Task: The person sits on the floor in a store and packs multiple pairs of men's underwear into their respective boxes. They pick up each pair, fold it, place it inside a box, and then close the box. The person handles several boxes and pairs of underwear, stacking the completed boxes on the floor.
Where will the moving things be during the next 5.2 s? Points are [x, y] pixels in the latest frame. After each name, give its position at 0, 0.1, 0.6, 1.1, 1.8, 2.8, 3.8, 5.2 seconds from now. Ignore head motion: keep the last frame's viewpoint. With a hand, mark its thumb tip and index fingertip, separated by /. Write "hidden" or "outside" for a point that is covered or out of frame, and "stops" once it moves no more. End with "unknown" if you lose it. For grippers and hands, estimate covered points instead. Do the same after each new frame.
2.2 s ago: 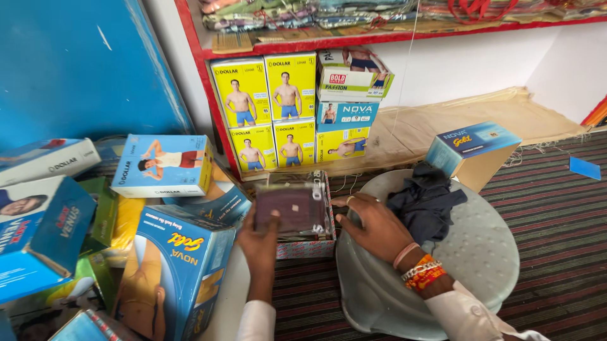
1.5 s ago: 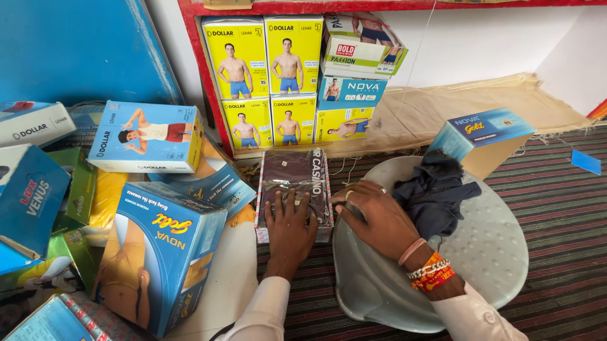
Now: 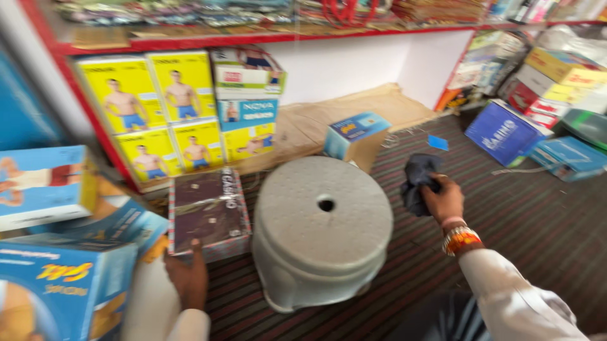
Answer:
maroon underwear in clear packet: [211, 225] [211, 225] [211, 225] [211, 225] [174, 198] [321, 179] [327, 191] [317, 194]
red-and-white patterned box base with underwear packets: [209, 216] [212, 215] [210, 213] [203, 211] [173, 175] [335, 183] [336, 183] [322, 169]
blue Nova Gold box lid: [357, 138] [357, 138] [357, 138] [357, 138] [357, 138] [357, 138] [357, 138] [364, 125]
dark navy cloth: [419, 184] [412, 202] [407, 232] stops
left hand: [197, 241]/[172, 243] [196, 239]/[166, 242] [171, 237]/[179, 240] [173, 221]/[180, 231] [146, 211]/[159, 207] [302, 191]/[269, 166] [357, 150]/[328, 127] [341, 137]/[324, 126]
right hand: [426, 184]/[429, 173] [420, 183]/[419, 172] [217, 208]/[225, 166] [220, 217]/[256, 199] [188, 194]/[215, 170] [346, 170]/[341, 166] [365, 170]/[345, 167] [348, 120]/[347, 117]

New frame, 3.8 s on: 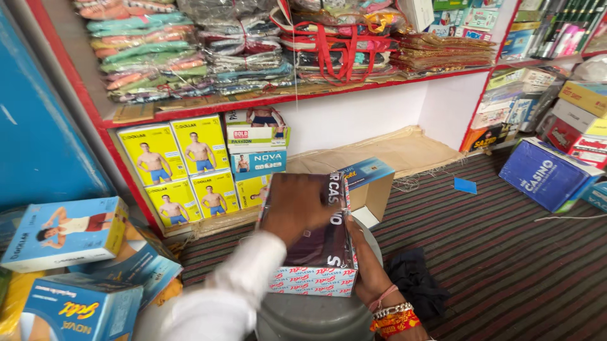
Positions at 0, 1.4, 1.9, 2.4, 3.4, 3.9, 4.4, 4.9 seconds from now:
maroon underwear in clear packet: [308, 242] [296, 245] [296, 245] [296, 245] hidden hidden hidden hidden
red-and-white patterned box base with underwear packets: [309, 237] [303, 222] [301, 288] [301, 288] [301, 288] [301, 288] [301, 288] [307, 281]
blue Nova Gold box lid: [365, 188] [371, 170] [355, 125] [290, 173] [303, 210] [308, 214] stops
left hand: [343, 201]/[319, 178] [330, 187]/[316, 177] [296, 153]/[304, 157] [235, 154]/[263, 159] [268, 182]/[276, 187] [260, 192]/[268, 209] [266, 281]/[266, 183] [291, 264]/[317, 206]
right hand: [351, 221]/[337, 216] [353, 165]/[353, 163] [332, 147]/[333, 130] [267, 234]/[268, 205] [370, 214]/[352, 221] [376, 239]/[355, 244] [373, 238]/[366, 228] [342, 271]/[377, 209]

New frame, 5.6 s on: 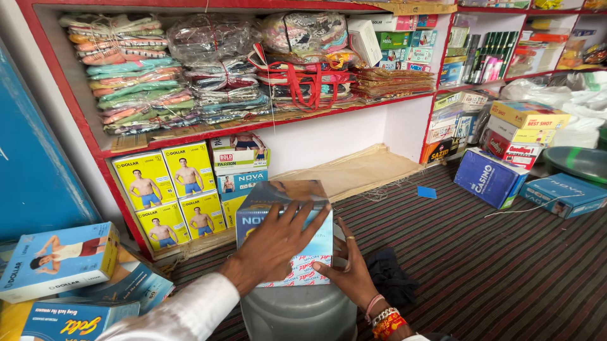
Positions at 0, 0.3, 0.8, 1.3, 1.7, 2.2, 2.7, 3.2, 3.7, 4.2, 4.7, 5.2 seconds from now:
red-and-white patterned box base with underwear packets: [299, 270] [299, 271] [294, 275] [307, 272] [292, 271] [286, 265] [271, 266] [271, 266] [271, 266] [271, 266] [266, 269] [262, 272]
blue Nova Gold box lid: [285, 220] [281, 219] [280, 219] [280, 218] [289, 218] [281, 213] [262, 213] [261, 207] [259, 210] [254, 211] [259, 215] [263, 216]
left hand: [281, 247]/[322, 202] [282, 263]/[313, 208] [306, 262]/[324, 204] [311, 266]/[333, 210] [276, 260]/[286, 206] [245, 266]/[257, 204] [236, 264]/[244, 207] [237, 265]/[239, 202] [243, 267]/[225, 202] [246, 263]/[222, 218] [245, 265]/[245, 260] [245, 277]/[234, 254]
right hand: [313, 265]/[338, 217] [310, 264]/[342, 220] [320, 270]/[330, 234] [322, 264]/[350, 227] [326, 263]/[352, 226] [321, 255]/[334, 239] [283, 253]/[283, 197] [268, 256]/[252, 203] [269, 258]/[262, 211] [260, 258]/[257, 215] [254, 258]/[241, 205] [254, 267]/[244, 215]

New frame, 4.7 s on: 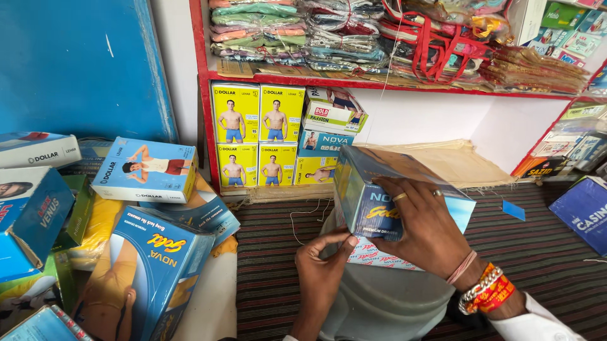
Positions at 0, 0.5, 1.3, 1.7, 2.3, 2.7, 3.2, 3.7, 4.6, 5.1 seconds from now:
blue Nova Gold box lid: [398, 196] [397, 197] [398, 201] [393, 211] [383, 212] [390, 211] [405, 198] [411, 202] [385, 222] [387, 217]
dark navy cloth: hidden hidden hidden hidden hidden hidden [448, 276] [481, 208] [388, 170] [369, 192]
left hand: [354, 242]/[352, 235] [347, 252]/[337, 224] [390, 174]/[375, 145] [385, 180]/[367, 158] [350, 166]/[329, 175] [384, 177]/[391, 162] [451, 190]/[443, 183] [471, 176]/[451, 150] [390, 175]/[385, 151] [380, 199]/[370, 176]
right hand: [375, 241]/[380, 178] [370, 249]/[378, 191] [395, 184]/[395, 165] [407, 188]/[411, 167] [417, 184]/[401, 194] [429, 206]/[431, 205] [437, 295]/[451, 274] [481, 215]/[472, 214] [419, 193]/[431, 176] [425, 191]/[420, 182]

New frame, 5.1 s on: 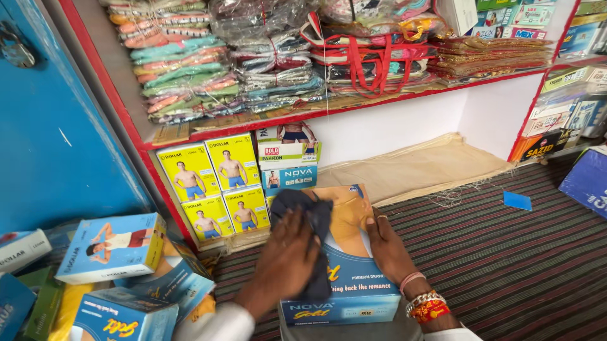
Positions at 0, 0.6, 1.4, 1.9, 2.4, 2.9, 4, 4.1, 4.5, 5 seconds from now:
blue Nova Gold box lid: [339, 254] [335, 255] [335, 253] [338, 250] [344, 251] [329, 247] [338, 236] [339, 233] [339, 238] [335, 220]
dark navy cloth: [302, 237] [356, 245] [352, 218] [307, 272] [298, 249] [316, 285] [296, 261] [293, 244] [286, 256] [309, 275]
left hand: [317, 241]/[306, 217] [377, 259]/[373, 232] [379, 224]/[366, 196] [326, 269]/[315, 241] [282, 242]/[286, 227] [326, 286]/[296, 265] [280, 246]/[281, 244] [274, 226]/[281, 224] [276, 254]/[268, 242] [330, 249]/[305, 250]
right hand: [370, 221]/[368, 209] [396, 209]/[387, 205] [398, 207]/[400, 197] [356, 220]/[375, 222] [354, 222]/[368, 230] [337, 222]/[348, 198] [356, 245]/[346, 220] [344, 247]/[352, 217] [340, 228]/[347, 209] [340, 225]/[350, 200]

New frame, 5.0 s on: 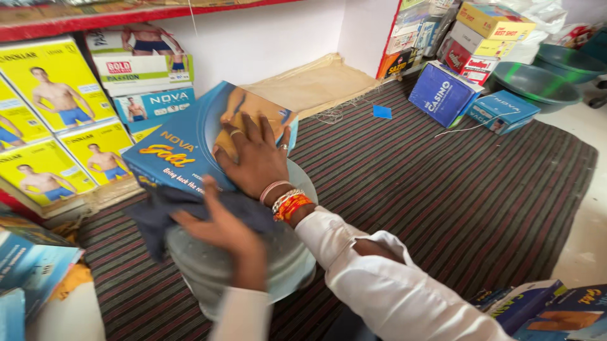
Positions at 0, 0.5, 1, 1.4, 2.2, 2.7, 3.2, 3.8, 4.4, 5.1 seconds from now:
blue Nova Gold box lid: [211, 147] [219, 145] [228, 160] [217, 162] [224, 173] [222, 158] [231, 177] [229, 175] [231, 182] [210, 209]
dark navy cloth: [190, 216] [174, 216] [107, 220] [224, 243] [108, 178] [173, 235] [201, 160] [45, 311] [45, 311] hidden
left hand: [210, 181]/[180, 189] [203, 193]/[169, 186] [131, 172]/[146, 166] [278, 196]/[258, 215] [124, 156]/[116, 154] [233, 210]/[228, 211] [213, 155]/[210, 150] [101, 206]/[86, 217] [144, 149]/[161, 159] [105, 229]/[139, 230]
right hand: [216, 151]/[225, 119] [241, 115]/[265, 97] [256, 136]/[279, 133] [260, 156]/[265, 158] [283, 146]/[304, 132] [288, 144]/[289, 146] [292, 150]/[285, 147] [306, 144]/[299, 151] [312, 145]/[317, 140] [309, 156]/[282, 166]

